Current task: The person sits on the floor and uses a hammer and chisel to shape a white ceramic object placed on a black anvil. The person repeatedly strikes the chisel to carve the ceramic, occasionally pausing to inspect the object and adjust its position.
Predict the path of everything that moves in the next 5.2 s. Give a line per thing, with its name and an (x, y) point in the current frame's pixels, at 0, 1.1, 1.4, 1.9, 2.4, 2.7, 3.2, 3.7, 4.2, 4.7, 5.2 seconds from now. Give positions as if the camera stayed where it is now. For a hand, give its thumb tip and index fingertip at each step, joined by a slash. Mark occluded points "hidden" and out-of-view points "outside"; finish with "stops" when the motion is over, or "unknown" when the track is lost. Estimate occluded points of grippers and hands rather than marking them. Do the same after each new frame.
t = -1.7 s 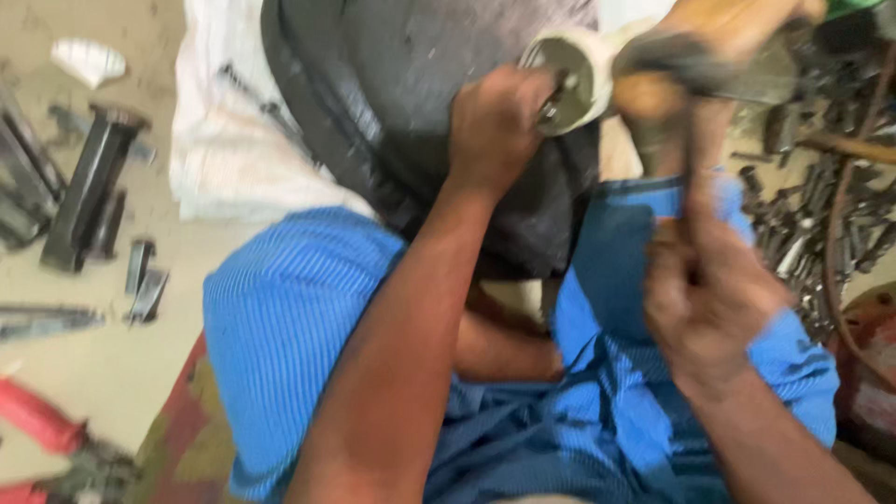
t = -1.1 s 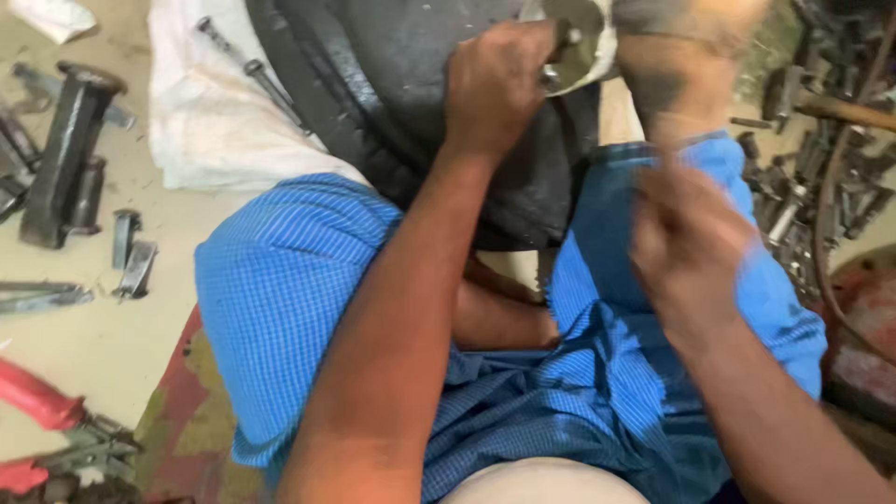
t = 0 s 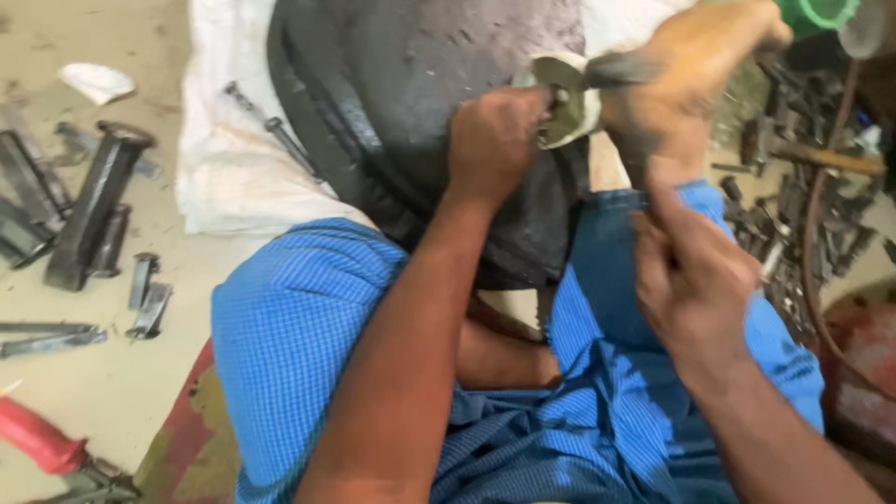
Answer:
small black-handled hammer: (644, 147) (713, 142) (658, 151) (718, 146) (674, 158) (709, 150) (654, 172) (635, 184) (642, 178) (635, 181) (638, 185)
shiny steel chisel punch: (550, 101) (542, 99) (550, 106) (554, 112) (548, 117) (555, 110) (551, 124) (547, 133) (548, 128) stops
left hand: (547, 90)/(546, 93) (538, 111)/(540, 87) (527, 127)/(545, 103) (527, 130)/(541, 111) (537, 128)/(544, 103) (541, 123)/(536, 112) (547, 111)/(542, 105) (538, 128)/(542, 112) (534, 107)/(540, 105) (535, 110)/(542, 109) (536, 116)/(541, 111)
right hand: (646, 211)/(659, 168) (706, 227)/(740, 145) (663, 238)/(680, 177) (700, 227)/(732, 155) (676, 224)/(687, 166) (696, 225)/(713, 164) (661, 225)/(675, 170) (641, 238)/(653, 180) (649, 242)/(661, 189) (646, 246)/(662, 195) (638, 248)/(654, 195)

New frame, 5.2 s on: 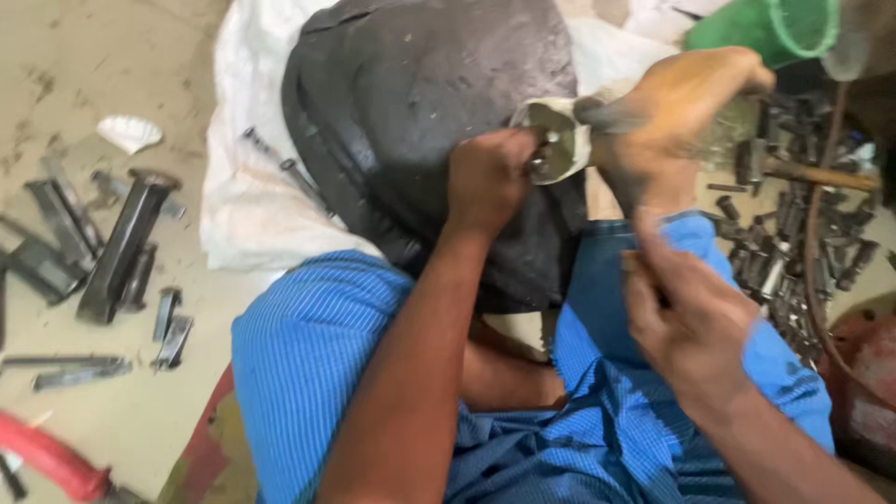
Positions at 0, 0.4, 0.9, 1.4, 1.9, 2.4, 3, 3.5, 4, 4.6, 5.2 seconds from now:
small black-handled hammer: (627, 189) (587, 169) (595, 167) (588, 185) (568, 302) (551, 306) (541, 290) (541, 282) (546, 258) (561, 276) (689, 186)
shiny steel chisel punch: (547, 140) (533, 120) (535, 125) (528, 143) (413, 56) (472, 67) outside outside outside outside (7, 423)
dark steel chisel punch: outside outside outside outside outside outside outside outside outside (211, 212) (515, 116)
left hand: (531, 130)/(535, 126) (546, 134)/(537, 129) (526, 129)/(527, 135) (526, 139)/(525, 138) (421, 69)/(425, 47) (460, 80)/(465, 63) outside outside outside outside (529, 123)/(526, 99)
right hand: (631, 248)/(641, 198) (611, 237)/(605, 205) (622, 249)/(621, 201) (610, 253)/(611, 203) (574, 347)/(576, 304) (555, 345)/(556, 302) (529, 360)/(518, 351) (559, 339)/(539, 299) (541, 328)/(536, 300) (575, 344)/(562, 321) (686, 307)/(711, 247)

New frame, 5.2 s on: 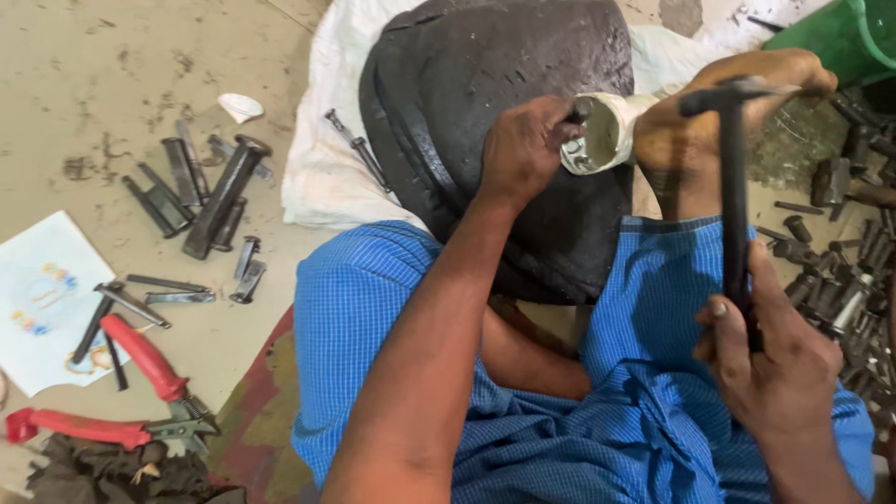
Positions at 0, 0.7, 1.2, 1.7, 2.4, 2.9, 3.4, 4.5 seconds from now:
small black-handled hammer: (734, 189) (684, 181) (639, 180) (629, 180) (702, 174) (709, 177) (695, 176) (717, 173)
dark steel chisel punch: (573, 119) (587, 122) (580, 134) (581, 136) (592, 120) (598, 125) (597, 130) (602, 106)
left hand: (585, 126)/(584, 105) (575, 127)/(579, 124) (577, 129)/(575, 133) (575, 130)/(575, 133) (569, 135)/(575, 133) (573, 134)/(575, 126) (577, 136)/(579, 131) (577, 133)/(574, 112)
right hand: (724, 304)/(753, 248) (678, 272)/(694, 228) (665, 283)/(677, 236) (670, 275)/(676, 232) (676, 272)/(684, 226) (675, 268)/(687, 223) (675, 270)/(691, 231) (693, 284)/(715, 244)

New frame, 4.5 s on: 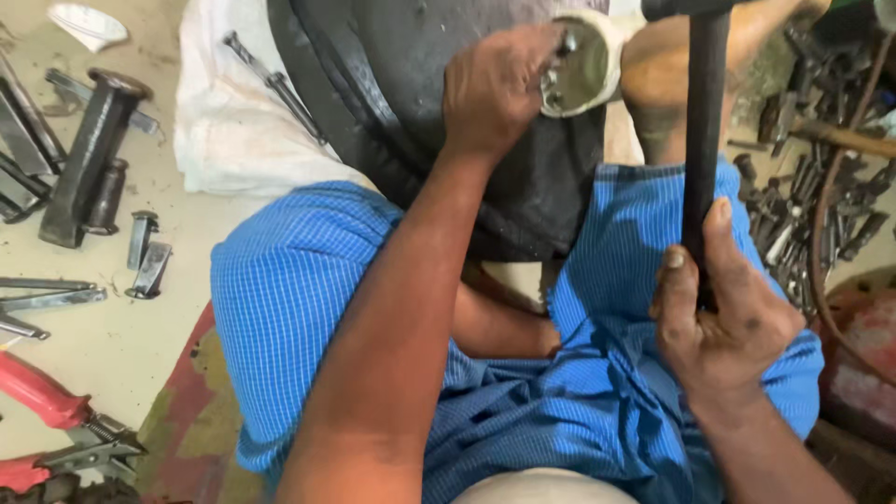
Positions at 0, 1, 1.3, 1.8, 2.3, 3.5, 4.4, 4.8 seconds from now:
small black-handled hammer: (704, 126) (600, 145) (737, 164) (672, 131) (681, 140) (589, 130) (643, 149) (607, 124)
dark steel chisel punch: (563, 45) (538, 77) (511, 41) (550, 67) (549, 76) (523, 75) (545, 90) (534, 54)
left hand: (533, 78)/(530, 52) (524, 71)/(529, 68) (529, 59)/(522, 41) (528, 71)/(531, 76) (526, 73)/(529, 74) (526, 84)/(523, 74) (520, 86)/(523, 80) (515, 76)/(521, 64)
right hand: (673, 253)/(701, 209) (627, 246)/(642, 199) (685, 262)/(744, 206) (654, 239)/(682, 190) (650, 236)/(681, 192) (629, 244)/(636, 195) (638, 241)/(659, 183) (640, 234)/(659, 181)

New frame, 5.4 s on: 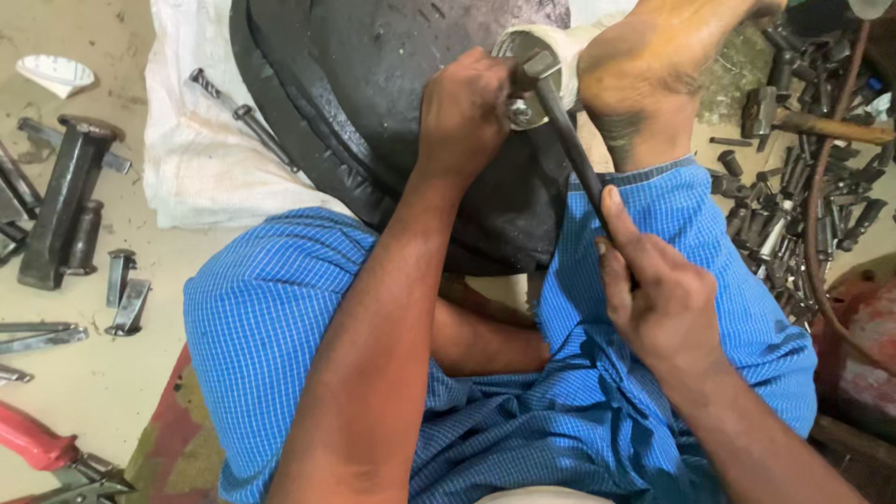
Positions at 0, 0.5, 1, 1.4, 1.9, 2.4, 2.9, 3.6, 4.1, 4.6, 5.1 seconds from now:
small black-handled hammer: (574, 147) (687, 141) (694, 112) (622, 149) (655, 205) (582, 297) (584, 322) (588, 313) stops
white carved hollow vessel: (543, 73) (543, 73) (543, 73) (543, 73) (543, 73) (543, 73) (692, 145) outside outside outside outside
dark steel chisel punch: (517, 78) (538, 45) (536, 42) (527, 80) (505, 22) (342, 34) (202, 45) stops
left hand: (515, 73)/(517, 71) (503, 75)/(506, 65) (503, 76)/(510, 64) (516, 63)/(520, 48) (479, 53)/(489, 16) (329, 46)/outside (571, 175)/(633, 69) outside outside outside outside
right hand: (625, 256)/(637, 196) (658, 237)/(704, 173) (651, 230)/(678, 169) (629, 248)/(648, 194) (640, 304)/(661, 246) (574, 384)/(588, 327) (574, 406)/(589, 343) outside outside outside outside

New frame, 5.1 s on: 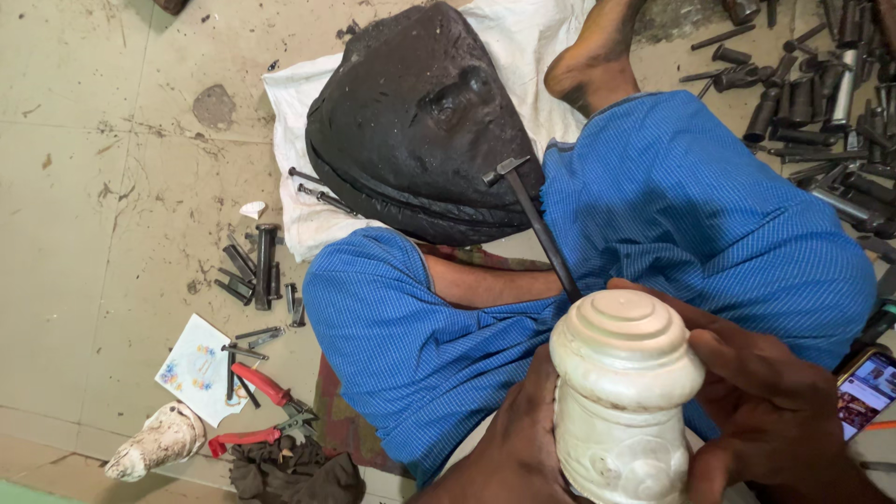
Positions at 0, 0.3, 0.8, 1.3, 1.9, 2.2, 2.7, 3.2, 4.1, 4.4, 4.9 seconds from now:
small black-handled hammer: (540, 228) (540, 228) (540, 228) (540, 228) (540, 228) (540, 228) (540, 228) (540, 228) (540, 228) (544, 218) (576, 208)
white carved hollow vessel: (623, 403) (617, 397) (531, 333) (466, 98) (461, 97) (455, 99) (462, 90) (476, 91) (459, 80) (435, 82) (435, 82)
left hand: (677, 502)/(662, 341) (664, 499)/(662, 340) (470, 339)/(494, 287) (404, 139)/(343, 93) (427, 126)/(374, 73) (429, 126)/(378, 75) (444, 123)/(395, 72) (452, 125)/(408, 76) (451, 123)/(395, 59) (382, 113)/(331, 56) (356, 90)/(337, 64)
right hand: (707, 475)/(685, 333) (687, 475)/(676, 340) (547, 384)/(504, 288) (459, 109)/(421, 61) (459, 102)/(429, 66) (456, 96)/(418, 68) (459, 100)/(419, 58) (479, 100)/(447, 60) (539, 233)/(537, 205) (552, 255)/(556, 218) (596, 240)/(598, 212)

